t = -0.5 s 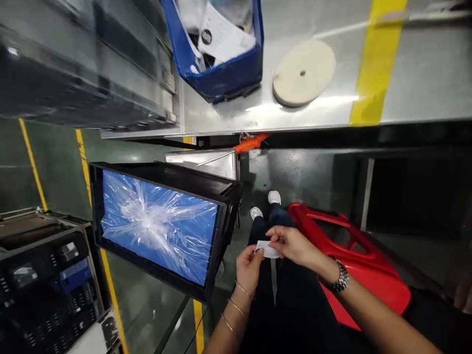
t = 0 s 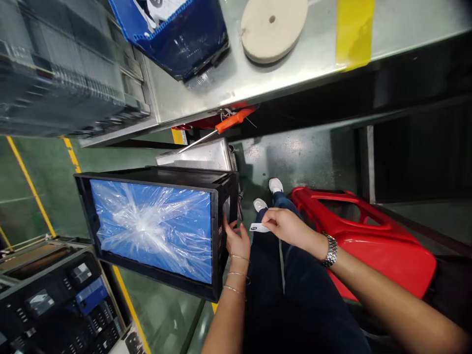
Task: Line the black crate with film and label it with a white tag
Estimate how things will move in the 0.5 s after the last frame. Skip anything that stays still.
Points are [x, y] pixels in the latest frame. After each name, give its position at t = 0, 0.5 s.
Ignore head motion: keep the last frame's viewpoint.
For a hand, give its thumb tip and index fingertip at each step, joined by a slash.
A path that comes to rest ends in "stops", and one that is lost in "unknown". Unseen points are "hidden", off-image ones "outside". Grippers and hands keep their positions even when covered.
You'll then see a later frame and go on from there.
white paper tag: [260, 227] [227, 229]
right hand: [267, 224]/[265, 228] [231, 234]/[233, 233]

